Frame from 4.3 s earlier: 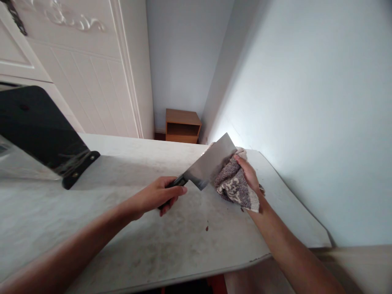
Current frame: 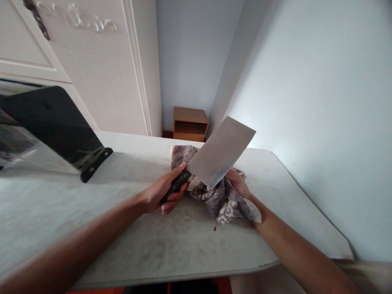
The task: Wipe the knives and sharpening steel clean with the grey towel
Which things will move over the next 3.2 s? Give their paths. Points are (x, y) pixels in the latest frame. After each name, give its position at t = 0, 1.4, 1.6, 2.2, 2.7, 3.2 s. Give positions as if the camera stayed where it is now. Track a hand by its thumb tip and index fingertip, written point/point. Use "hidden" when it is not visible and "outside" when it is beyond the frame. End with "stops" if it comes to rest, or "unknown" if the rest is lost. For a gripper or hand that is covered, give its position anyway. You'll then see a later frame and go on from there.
steel cleaver with black handle: (215, 158) (200, 168) (200, 166) (194, 153) (209, 157) (215, 155)
grey patterned towel: hidden (234, 169) (233, 169) (228, 171) (212, 184) (212, 187)
left hand: (184, 164)/(182, 190) (178, 163)/(171, 186) (178, 162)/(172, 185) (172, 157)/(171, 178) (187, 166)/(187, 187) (195, 171)/(197, 188)

